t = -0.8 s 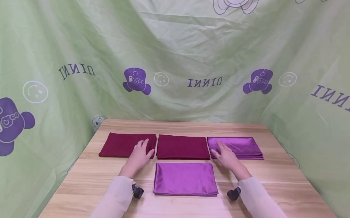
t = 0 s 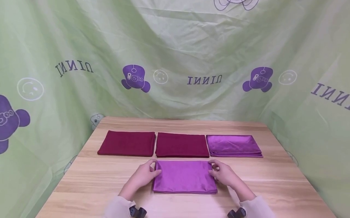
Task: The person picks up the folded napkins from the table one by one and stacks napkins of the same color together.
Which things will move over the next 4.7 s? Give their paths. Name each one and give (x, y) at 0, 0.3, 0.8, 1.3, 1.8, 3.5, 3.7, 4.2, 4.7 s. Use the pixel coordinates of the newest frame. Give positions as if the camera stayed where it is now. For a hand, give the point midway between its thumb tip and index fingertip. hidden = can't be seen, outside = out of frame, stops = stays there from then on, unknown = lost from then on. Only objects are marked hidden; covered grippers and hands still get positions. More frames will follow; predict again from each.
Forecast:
folded purple satin napkin: (185, 177) (184, 177) (185, 178) (188, 172) (208, 161) (235, 146) (236, 146) (234, 146) (231, 145)
left hand: (159, 167) (159, 170) (161, 173) (165, 166) (184, 153) (215, 143) (215, 142) (215, 143) (211, 144)
right hand: (209, 168) (207, 170) (205, 172) (209, 168) (228, 157) unknown

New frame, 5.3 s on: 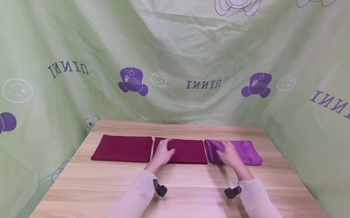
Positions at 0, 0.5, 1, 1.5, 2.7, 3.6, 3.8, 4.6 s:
folded burgundy napkin: (180, 151) (180, 151) (179, 151) (180, 153) (141, 145) (123, 146) stops
left hand: (173, 144) (159, 149) (158, 149) (160, 149) (116, 140) (98, 140) (97, 143) (96, 148)
right hand: (218, 146) (205, 152) (201, 152) (201, 153) (164, 143) (145, 147) (146, 149) (148, 149)

